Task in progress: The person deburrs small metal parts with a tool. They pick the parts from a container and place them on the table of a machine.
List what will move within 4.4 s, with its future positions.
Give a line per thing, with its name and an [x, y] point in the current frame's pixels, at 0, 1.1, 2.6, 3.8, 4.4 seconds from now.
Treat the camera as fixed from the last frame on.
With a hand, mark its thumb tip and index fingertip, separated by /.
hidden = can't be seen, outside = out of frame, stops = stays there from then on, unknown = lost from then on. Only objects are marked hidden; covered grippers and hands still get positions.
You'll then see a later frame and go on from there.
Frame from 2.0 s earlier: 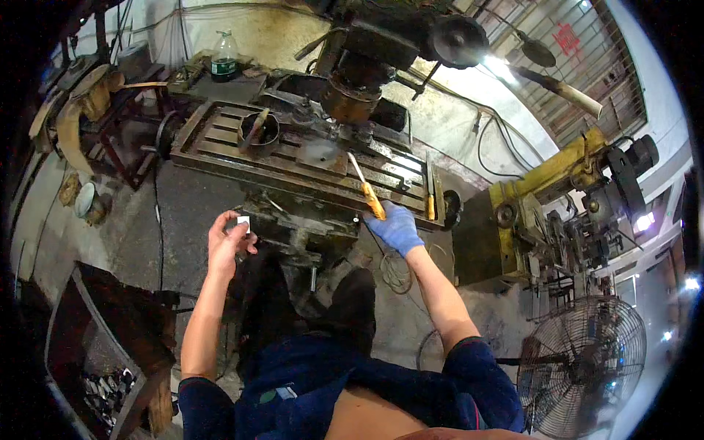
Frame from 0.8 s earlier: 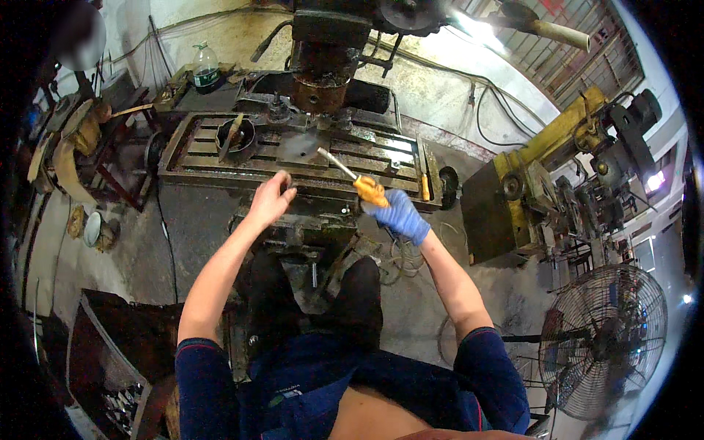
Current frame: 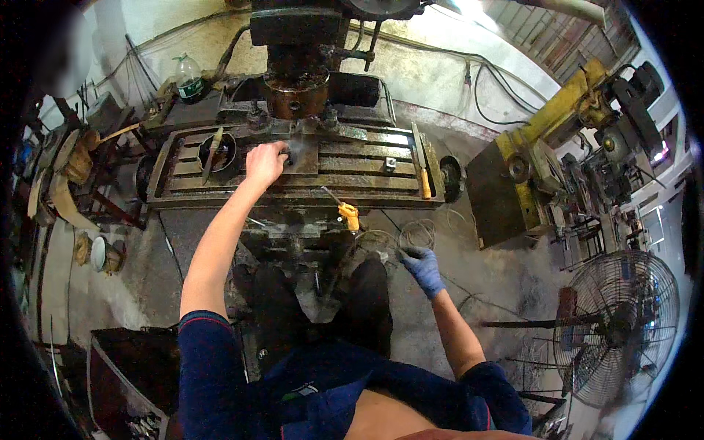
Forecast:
long machine feed lever: [561, 5] [539, 28] [485, 100] [491, 116] [508, 105]
small metal block part: [287, 157] [296, 131] stops
left hand: [285, 157]/[284, 149] [298, 135]/[287, 133] [240, 215]/[242, 206] [107, 419]/[96, 410] [127, 420]/[121, 415]
right hand: [400, 254]/[400, 252] [614, 59]/[599, 36] [533, 150]/[512, 136] [503, 131]/[498, 127] [520, 121]/[516, 106]

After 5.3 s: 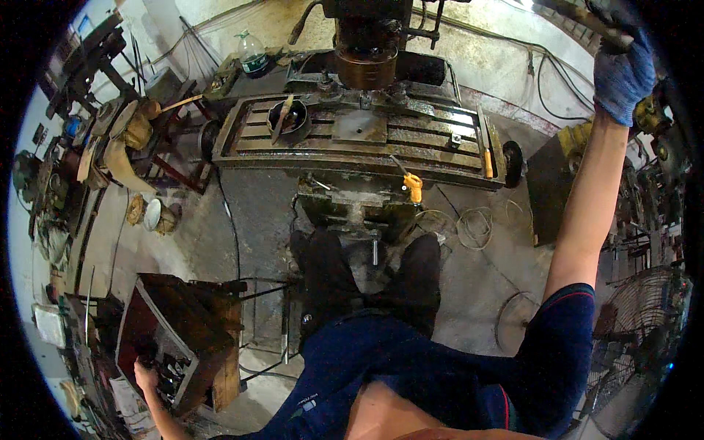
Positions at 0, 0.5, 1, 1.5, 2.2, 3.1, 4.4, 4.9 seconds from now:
yellow air blow gun: [412, 184] [412, 184] [415, 174] [391, 137] [394, 240] [413, 184] stops
long machine feed lever: [583, 18] outside outside outside outside outside [537, 51] [551, 84]
wooden-handled oil brush: [283, 118] [283, 118] [283, 118] [283, 118] [283, 118] [283, 118] [283, 118] [295, 105]
small metal block part: hidden [115, 295] [308, 215] [285, 238] [333, 215] [362, 111] [364, 102] [365, 102]
left hand: [148, 362]/[139, 357] [101, 301]/[99, 282] [306, 212]/[308, 206] [281, 231]/[278, 229] [333, 203]/[335, 201] [362, 116]/[362, 108] [365, 108]/[354, 106] [298, 135]/[309, 126]

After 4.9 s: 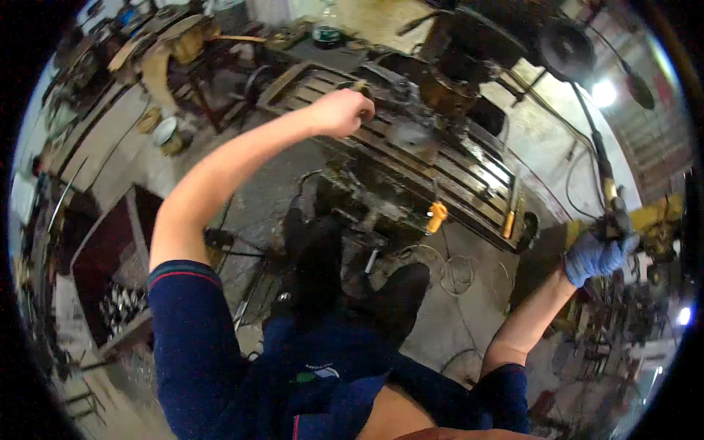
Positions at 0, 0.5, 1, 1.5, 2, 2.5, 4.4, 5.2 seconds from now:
long machine feed lever: [607, 184] [608, 166] [606, 172] [602, 172] [591, 171] [581, 174] hidden [658, 120]
wooden-handled oil brush: [359, 89] [342, 90] [381, 106] [403, 110] [410, 123] [410, 129] [350, 89] [339, 96]
left hand: [353, 119]/[366, 115] [335, 118]/[335, 89] [366, 107]/[363, 104] [400, 112]/[398, 108] [398, 122]/[397, 118] [396, 129]/[395, 125] [342, 97]/[342, 89] [306, 105]/[311, 95]
right hand: [627, 234]/[619, 210] [630, 227]/[616, 208] [629, 236]/[613, 215] [623, 237]/[607, 218] [610, 235]/[587, 221] [592, 236]/[573, 225] [609, 202]/[611, 192] [421, 217]/[428, 215]

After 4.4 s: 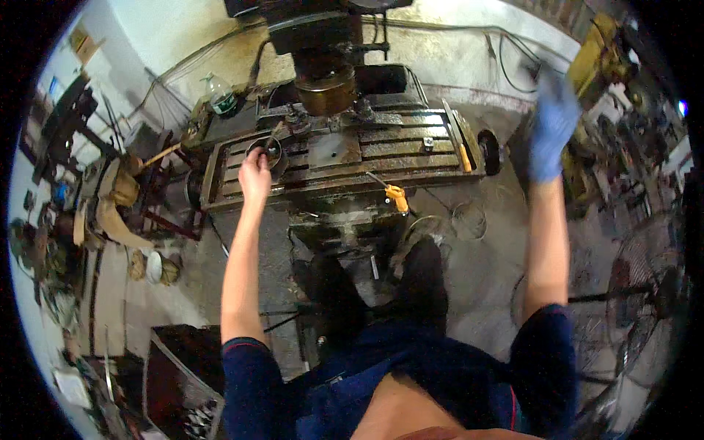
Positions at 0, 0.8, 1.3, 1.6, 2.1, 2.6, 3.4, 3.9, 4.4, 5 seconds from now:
yellow air blow gun: [395, 196] [404, 187] [371, 164] [365, 150] [372, 240] [352, 260] [357, 257] [363, 254] [329, 272] [397, 187]
wooden-handled oil brush: [271, 140] [264, 153] stops
small metal block part: hidden hidden hidden hidden hidden hidden hidden hidden [182, 276] [333, 187]
left hand: [266, 152]/[264, 145] [244, 177]/[243, 166] [279, 246]/[280, 236] [272, 245]/[273, 236] [319, 220]/[326, 214] [284, 231]/[291, 227] [175, 400]/[171, 397] [170, 399]/[169, 398] [175, 275]/[177, 278] [328, 188]/[326, 185]
right hand: [540, 80]/[537, 69] [398, 202]/[404, 197] [380, 180]/[397, 175] [371, 167]/[388, 164] [383, 262]/[400, 255] [369, 273]/[381, 268] [368, 276]/[378, 268] [372, 273]/[384, 266] [342, 294]/[347, 277] [396, 211]/[400, 206]

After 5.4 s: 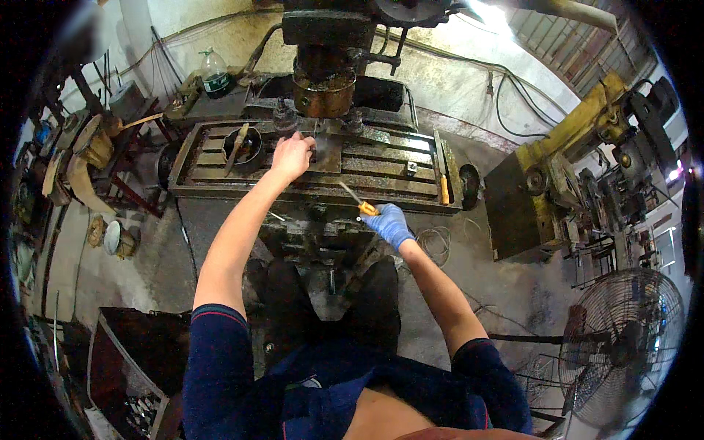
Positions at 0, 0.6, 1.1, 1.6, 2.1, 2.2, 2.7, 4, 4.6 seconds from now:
long machine feed lever: [572, 11] [572, 11] [563, 5] [517, 84] [518, 84] [521, 84] [519, 82] [514, 122] [496, 114]
small metal block part: [310, 150] [321, 132] [322, 130] [320, 132] [317, 131] [319, 130] [319, 130] hidden hidden
left hand: [308, 154]/[309, 149] [321, 139]/[319, 132] [321, 134]/[310, 128] [318, 135]/[307, 131] [319, 134]/[306, 135] [319, 134]/[306, 135] [318, 134]/[304, 136] [139, 232]/[143, 211] [121, 405]/[114, 401]
right hand: [359, 217]/[369, 212] [427, 234]/[430, 230] [619, 37]/[611, 13] [576, 132]/[555, 120] [578, 123]/[558, 109] [577, 122]/[558, 109] [571, 121]/[554, 109] [524, 141]/[523, 127] [513, 136]/[511, 137]

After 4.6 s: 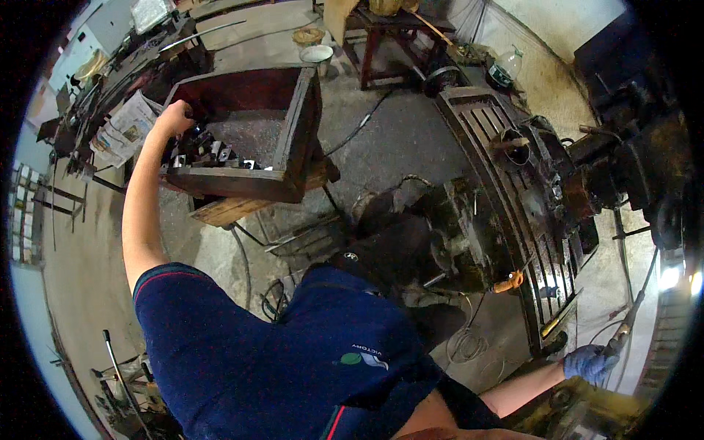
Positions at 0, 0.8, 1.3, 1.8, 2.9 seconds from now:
yellow air blow gun: [510, 282] [510, 282] [510, 282] [510, 282] [534, 263]
long machine feed lever: [625, 327] [637, 325] [654, 328] hidden hidden
small metal block part: hidden hidden [189, 64] [488, 178] [460, 176]
left hand: [190, 123]/[188, 114] [200, 121]/[201, 111] [179, 63]/[185, 62] [476, 170]/[495, 165] [460, 179]/[461, 169]
right hand: [615, 348]/[614, 348] [629, 362]/[632, 348] [650, 365]/[656, 351] [593, 353]/[600, 353] [522, 270]/[528, 281]

